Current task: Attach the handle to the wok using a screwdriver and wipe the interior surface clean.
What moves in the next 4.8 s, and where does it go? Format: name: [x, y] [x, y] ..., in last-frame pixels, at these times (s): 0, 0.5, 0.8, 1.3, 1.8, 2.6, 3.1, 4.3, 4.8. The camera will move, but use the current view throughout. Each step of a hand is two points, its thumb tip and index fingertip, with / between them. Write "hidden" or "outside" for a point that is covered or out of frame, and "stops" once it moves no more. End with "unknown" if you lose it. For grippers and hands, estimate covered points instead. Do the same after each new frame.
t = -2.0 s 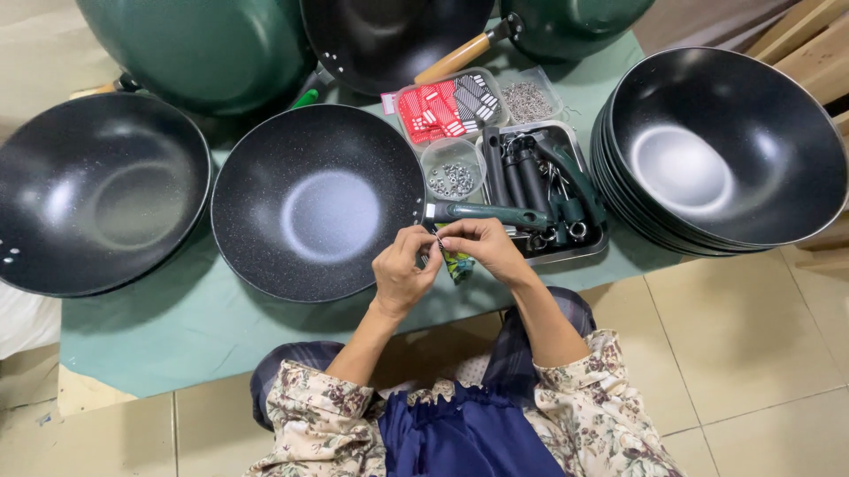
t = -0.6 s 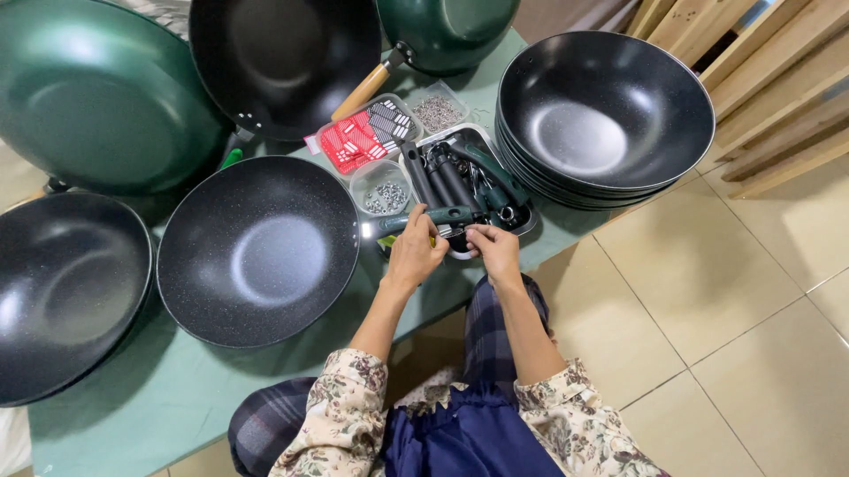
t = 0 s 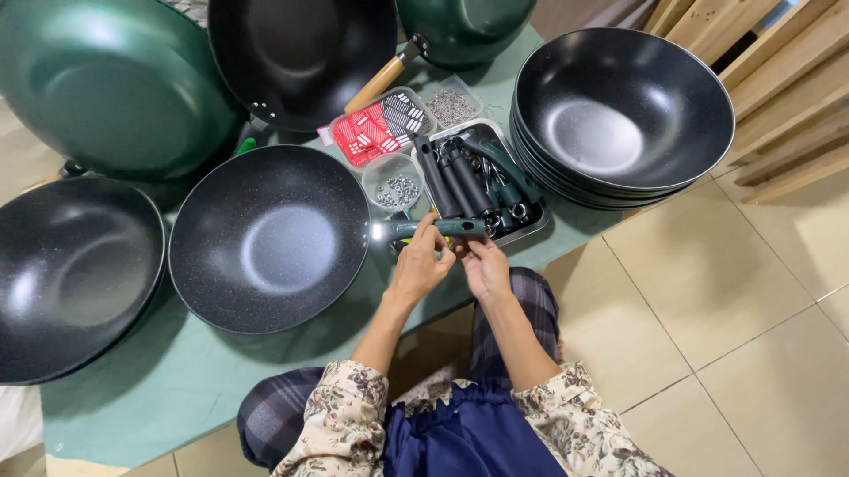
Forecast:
left hand: [446, 253]/[440, 248] [447, 254]/[443, 250] [452, 247]/[447, 244] [450, 243]/[446, 241] [447, 244]/[442, 243] [446, 244]/[443, 243] [450, 245]/[447, 243] [469, 250]/[469, 251] [476, 257]/[476, 260]
right hand: [466, 240]/[471, 228] [470, 246]/[480, 220] [468, 246]/[484, 219] [470, 243]/[482, 229] [472, 241]/[481, 235] [468, 240]/[487, 223] [463, 249]/[486, 218] [481, 246]/[478, 225] [479, 246]/[480, 229]

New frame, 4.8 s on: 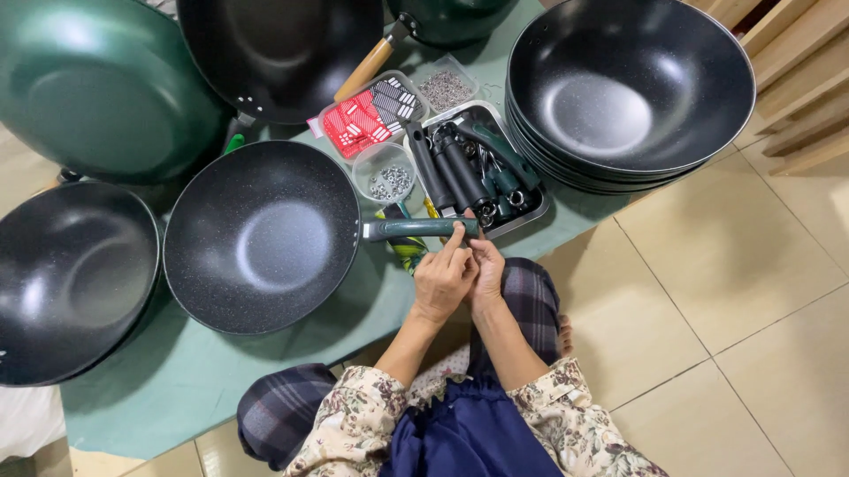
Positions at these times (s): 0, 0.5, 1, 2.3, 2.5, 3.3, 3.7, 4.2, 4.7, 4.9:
left hand: [465, 252]/[465, 255] [466, 245]/[463, 246] [460, 248]/[458, 249] [445, 258]/[444, 256] [444, 257]/[443, 255] [446, 255]/[444, 254] [445, 255]/[444, 253] [446, 254]/[444, 253] [452, 240]/[450, 241] [458, 239]/[457, 239]

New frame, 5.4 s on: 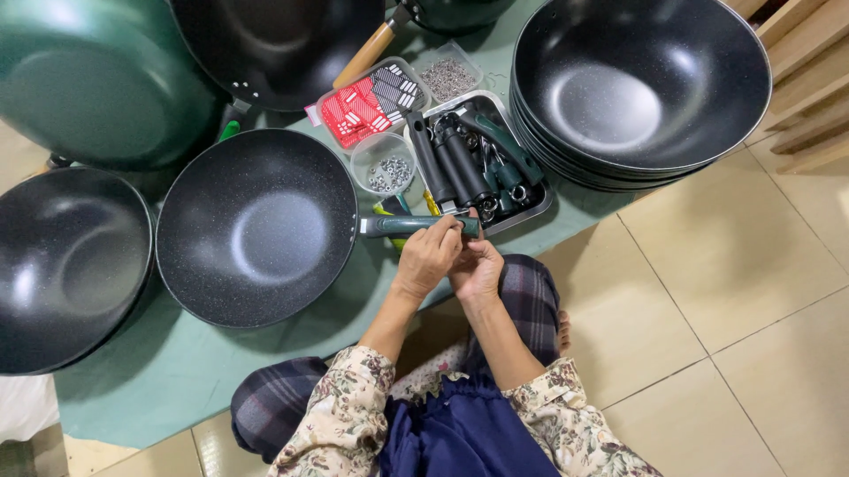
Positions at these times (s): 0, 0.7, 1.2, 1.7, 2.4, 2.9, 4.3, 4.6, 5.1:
right hand: [470, 244]/[474, 219] [464, 244]/[476, 217] [454, 230]/[449, 222] [456, 234]/[456, 228] [454, 229]/[455, 221] [454, 226]/[456, 223] stops

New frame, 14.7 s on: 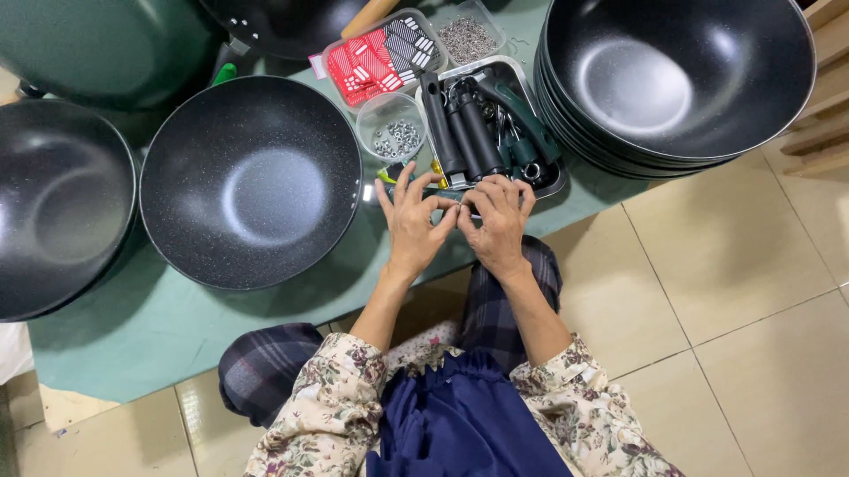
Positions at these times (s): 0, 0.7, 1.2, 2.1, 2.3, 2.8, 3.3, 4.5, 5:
small black tag with white stripes: [455, 235] [454, 236] [460, 218] [460, 218] [460, 218] [460, 218] [460, 218] [460, 218] hidden
green and black patterned cloth: [391, 174] [391, 174] [391, 174] [370, 213] [362, 222] [385, 228] [297, 201] [369, 226] [344, 252]
left hand: [457, 207]/[454, 208] [456, 201]/[455, 202] [429, 199]/[427, 197] [385, 226]/[380, 207] [380, 220]/[376, 207] [374, 204]/[383, 200] [350, 193]/[376, 194] [349, 197]/[380, 193] [338, 201]/[375, 192]
right hand: [463, 203]/[466, 202] [462, 201]/[465, 200] [481, 192]/[476, 187] [392, 226]/[385, 206] [402, 225]/[387, 208] [469, 218]/[459, 184] [366, 214]/[357, 197] [434, 206]/[427, 189] [395, 227]/[387, 205]

